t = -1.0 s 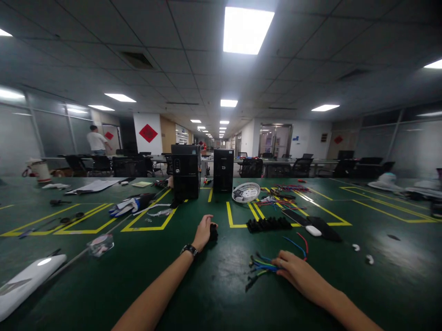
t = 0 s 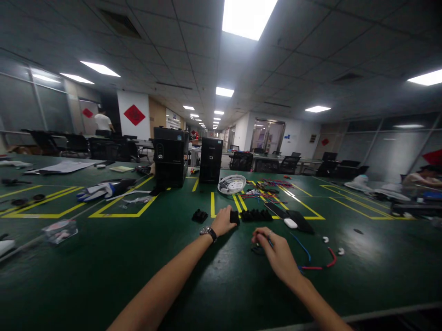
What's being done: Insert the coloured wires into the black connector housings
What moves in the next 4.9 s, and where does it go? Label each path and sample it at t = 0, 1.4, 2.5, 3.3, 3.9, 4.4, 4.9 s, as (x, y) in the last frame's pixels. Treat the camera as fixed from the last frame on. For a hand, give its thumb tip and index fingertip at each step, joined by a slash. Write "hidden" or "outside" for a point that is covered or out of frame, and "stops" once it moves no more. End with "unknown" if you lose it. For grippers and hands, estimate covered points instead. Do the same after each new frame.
yellow-green wire: hidden (250, 259) (253, 259) (241, 248) (216, 247) stops
black connector housing: (200, 217) (200, 217) (200, 217) (200, 217) (206, 217) (211, 217) (207, 217)
black connector housing: (235, 218) (200, 233) (203, 235) (171, 219) hidden hidden hidden
black connector housing: (246, 216) (246, 216) (246, 216) (246, 216) (220, 217) (219, 217) (216, 216)
left hand: (237, 225)/(234, 215) (200, 235)/(197, 226) (205, 231)/(206, 230) (157, 209)/(163, 209) (205, 215)/(203, 209) (207, 222)/(213, 214) (208, 217)/(211, 211)
right hand: (258, 234)/(254, 235) (208, 235)/(214, 243) (206, 240)/(210, 247) (196, 246)/(194, 249) (219, 225)/(217, 210) (220, 220)/(218, 209) (236, 217)/(236, 212)

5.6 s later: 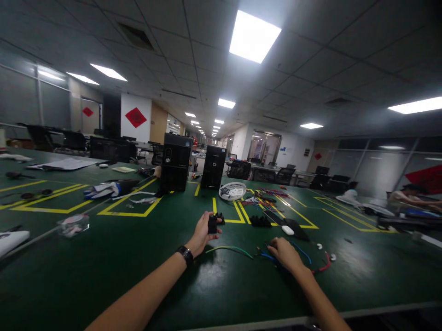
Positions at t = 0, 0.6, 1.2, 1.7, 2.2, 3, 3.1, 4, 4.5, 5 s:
blue wire: (271, 257) (249, 238) hidden hidden (217, 237) (204, 254) (205, 254) (218, 257) stops
black connector housing: (213, 224) (214, 224) (214, 222) (216, 222) (217, 222) (193, 219) (194, 219) (203, 224) hidden hidden
black connector housing: hidden hidden hidden hidden hidden (256, 222) (256, 222) (256, 222) (242, 217) (210, 220)
left hand: (209, 212)/(214, 214) (208, 213)/(214, 214) (207, 214)/(210, 213) (210, 213)/(215, 213) (214, 215)/(218, 215) (185, 207)/(188, 211) unknown
right hand: (272, 246)/(272, 246) (241, 225)/(239, 224) (222, 228)/(217, 224) (224, 232)/(219, 225) (221, 234)/(215, 227) (210, 247)/(207, 250) (212, 245)/(210, 248) (263, 234)/(262, 227) (241, 223)/(240, 218) (257, 241)/(255, 239)

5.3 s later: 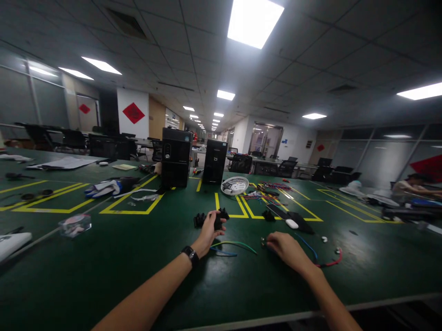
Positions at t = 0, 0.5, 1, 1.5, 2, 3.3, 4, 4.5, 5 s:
red wire: (330, 264) (330, 264) (330, 264) (330, 264) (330, 264) (330, 264) (330, 264) (330, 262) (329, 254)
blue wire: (275, 246) (232, 229) (231, 229) (233, 235) (267, 206) (226, 259) stops
black connector housing: (218, 222) (219, 220) (218, 219) (222, 222) (183, 204) hidden hidden hidden hidden
black connector housing: (269, 216) (269, 216) (269, 216) (269, 216) hidden (267, 218) (218, 219) (223, 228) (223, 227)
left hand: (215, 211)/(218, 212) (217, 209)/(222, 209) (218, 210)/(221, 209) (221, 212)/(224, 211) (190, 195)/(193, 197) (209, 204)/(209, 201) (211, 207)/(218, 209) (221, 214)/(227, 216) (221, 213)/(226, 215)
right hand: (270, 243)/(266, 244) (230, 227)/(224, 221) (231, 230)/(224, 223) (229, 235)/(223, 228) (253, 208)/(248, 205) (260, 215)/(261, 213) (248, 238)/(240, 231) (284, 248)/(284, 248) (295, 218)/(295, 217)

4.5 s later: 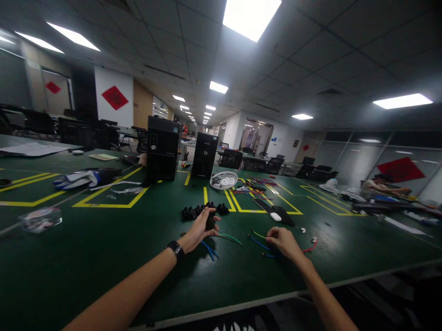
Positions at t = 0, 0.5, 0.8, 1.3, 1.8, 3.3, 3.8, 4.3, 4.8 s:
red wire: (307, 250) (306, 243) (231, 244) (228, 247) (228, 249) (195, 251) stops
blue wire: (260, 245) (260, 245) (260, 245) (260, 245) (260, 245) hidden hidden (266, 243) (258, 230)
black connector housing: hidden hidden hidden hidden hidden hidden (191, 212) (212, 211) (203, 209)
left hand: (209, 207)/(215, 210) (208, 207)/(214, 208) (209, 206)/(218, 207) (209, 207)/(220, 205) (216, 213)/(227, 209) (202, 208)/(201, 198) (192, 214)/(192, 207) (208, 217)/(211, 208) (205, 211)/(201, 202)
right hand: (268, 239)/(268, 239) (279, 211)/(279, 210) (221, 225)/(224, 225) (218, 222)/(222, 228) (218, 226)/(223, 232) (225, 212)/(222, 199) (236, 212)/(230, 201) (258, 234)/(257, 233) (244, 219)/(242, 221)

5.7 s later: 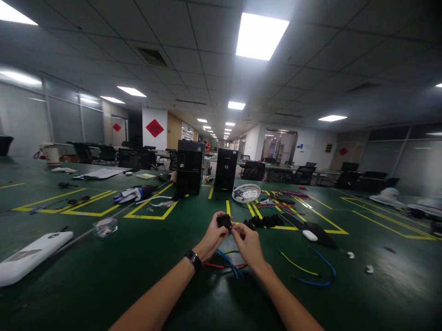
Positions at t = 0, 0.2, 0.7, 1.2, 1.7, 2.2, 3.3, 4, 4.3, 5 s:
long blue wire: (333, 274) (333, 274) (333, 274) (333, 274) (333, 274) (333, 274) (317, 287) (314, 250) (260, 260) (246, 255)
blue wire: (239, 235) (241, 232) (243, 231) (241, 233) (242, 237) (238, 237) (228, 254) hidden hidden hidden
black connector housing: (224, 222) (226, 223) (229, 227) (228, 229) (231, 231) (230, 233) (221, 225) stops
black connector housing: (249, 227) (249, 227) (249, 227) (249, 227) (249, 227) (249, 227) (249, 227) (251, 226) (241, 232) (236, 230)
left hand: (227, 232)/(225, 214) (230, 234)/(227, 217) (234, 237)/(233, 221) (230, 241)/(233, 222) (230, 242)/(235, 226) (231, 222)/(233, 219) (227, 209)/(225, 206) (254, 235)/(249, 223) (250, 240)/(237, 227) (246, 239)/(239, 220)
right hand: (234, 230)/(231, 230) (236, 227)/(234, 229) (237, 227)/(236, 229) (236, 230)/(237, 236) (237, 232)/(239, 243) (234, 232)/(233, 242) (304, 245)/(304, 243) (298, 258)/(296, 263) (252, 230)/(253, 234) (245, 230)/(247, 236)

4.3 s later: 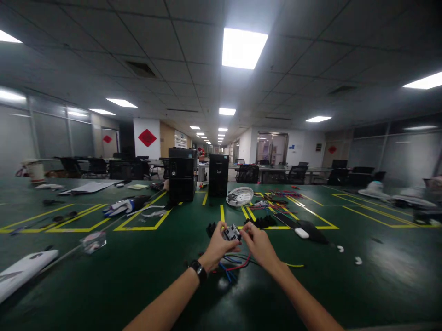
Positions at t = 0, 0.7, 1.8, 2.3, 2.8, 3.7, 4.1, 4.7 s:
long blue wire: (250, 260) (236, 257) (238, 257) (236, 259) (236, 260) (246, 265) stops
black connector housing: (232, 234) (228, 233) (230, 235) (227, 235) (224, 238) (214, 226) hidden hidden
black connector housing: (251, 224) (251, 224) (251, 224) (251, 224) (251, 224) (230, 223) (224, 226) hidden
left hand: (241, 241)/(228, 229) (237, 241)/(230, 223) (232, 244)/(235, 224) (228, 226)/(234, 227) (220, 223)/(225, 227) (212, 217)/(212, 214) (215, 218)/(218, 215) (217, 217)/(221, 219)
right hand: (242, 230)/(243, 235) (236, 232)/(238, 238) (236, 235)/(242, 242) (231, 238)/(233, 249) (226, 233)/(231, 248) (231, 233)/(229, 220) (242, 222)/(242, 218) (227, 229)/(223, 217)

